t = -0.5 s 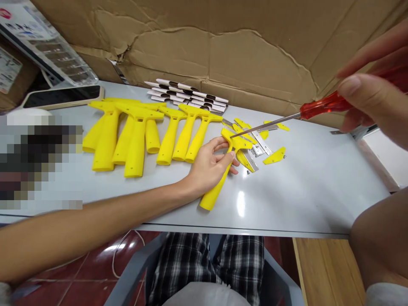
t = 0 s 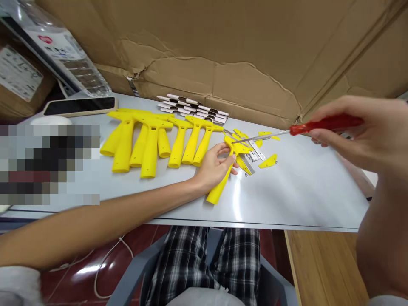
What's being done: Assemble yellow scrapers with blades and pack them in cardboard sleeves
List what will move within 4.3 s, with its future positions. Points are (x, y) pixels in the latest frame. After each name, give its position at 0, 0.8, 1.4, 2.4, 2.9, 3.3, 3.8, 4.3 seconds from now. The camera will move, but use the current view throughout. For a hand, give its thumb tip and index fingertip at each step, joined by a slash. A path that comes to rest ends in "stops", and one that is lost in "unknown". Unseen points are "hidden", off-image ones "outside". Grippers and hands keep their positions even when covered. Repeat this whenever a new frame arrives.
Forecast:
yellow scraper with blade: (226, 172) (224, 164) (221, 160) (238, 159) (249, 147) (248, 146) (253, 143) (261, 142)
red-handled screwdriver: (298, 129) (294, 166) stops
left hand: (239, 157)/(236, 149) (234, 148)/(236, 143) (231, 143)/(232, 140) (236, 144)/(230, 135) unknown
right hand: (312, 135)/(314, 124) (283, 150)/(284, 149) (255, 147)/(256, 150) (235, 161)/(237, 146) (246, 149)/(247, 137) (247, 148)/(248, 136) (252, 144)/(252, 135) (260, 141)/(258, 133)

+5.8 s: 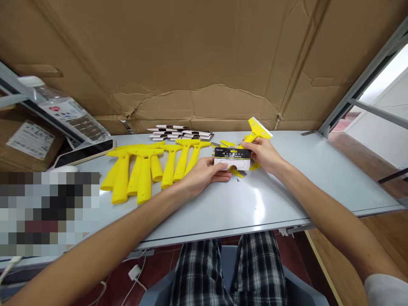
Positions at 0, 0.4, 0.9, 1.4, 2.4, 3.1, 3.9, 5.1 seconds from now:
yellow scraper with blade: (251, 139) (252, 137) (251, 137) (229, 145) (234, 157) (234, 191) (233, 183) (244, 193)
black and white cardboard sleeve: (232, 159) (234, 160) (234, 157) (226, 154) (238, 135) (225, 160) (220, 153) (236, 168)
left hand: (230, 163)/(230, 164) (231, 163)/(232, 162) (230, 159)/(231, 157) (229, 159)/(218, 145) (236, 175)/(217, 146) (222, 166)/(223, 154) (216, 162)/(214, 149) (209, 201)/(211, 199)
right hand: (239, 144)/(241, 143) (241, 144)/(243, 143) (240, 144)/(242, 143) (242, 146)/(226, 141) (243, 139)/(244, 137) (233, 160)/(235, 144) (235, 166)/(241, 172) (278, 169)/(281, 161)

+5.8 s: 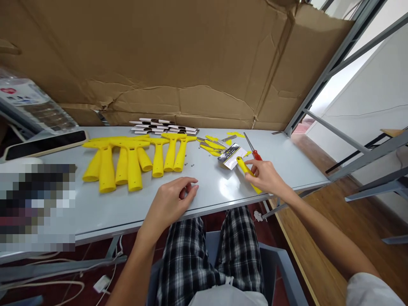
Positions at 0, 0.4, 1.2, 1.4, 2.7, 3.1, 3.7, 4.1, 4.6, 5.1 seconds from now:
yellow scraper with blade: (245, 169) (247, 179) (287, 196) (295, 181) hidden (265, 143) stops
black and white cardboard sleeve: (232, 156) (235, 162) (272, 182) (283, 169) (260, 130) stops
yellow scraper handle: (182, 152) (182, 152) (182, 152) (182, 152) (182, 152) (182, 152) (185, 161) (210, 181) stops
left hand: (196, 186)/(197, 184) (234, 185)/(238, 174) (258, 161)/(265, 166) (253, 160)/(260, 165) (217, 163)/(218, 167) (180, 140)/(177, 135) (195, 148)/(190, 127) (215, 166)/(212, 161) (194, 146)/(195, 146) (188, 149)/(189, 147)
right hand: (248, 175)/(243, 165) (249, 184)/(244, 174) (281, 194)/(273, 183) (289, 180)/(284, 171) (244, 140)/(249, 137) (243, 146)/(241, 140) (241, 146)/(239, 142) (240, 146)/(239, 143) (236, 146)/(232, 146) (234, 144)/(235, 143)

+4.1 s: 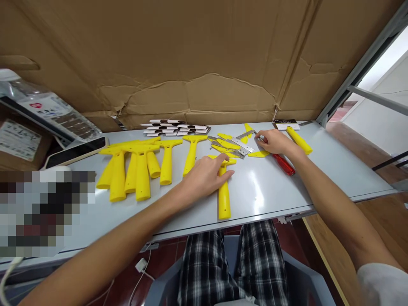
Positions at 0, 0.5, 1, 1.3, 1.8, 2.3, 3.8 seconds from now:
red-handled screwdriver: (277, 156) (283, 152) (289, 148) (287, 144) (280, 150) (279, 157) hidden
left hand: (229, 170)/(226, 163) (204, 147)/(205, 146) (199, 150)/(201, 147) (204, 152)/(205, 149) (217, 161)/(221, 156) (217, 161)/(220, 160) (216, 159)/(220, 156)
right hand: (259, 143)/(257, 139) (254, 143)/(249, 144) (252, 141)/(253, 139) (280, 138)/(279, 133) (269, 145)/(268, 142) (250, 145)/(250, 140) (248, 138)/(250, 141)

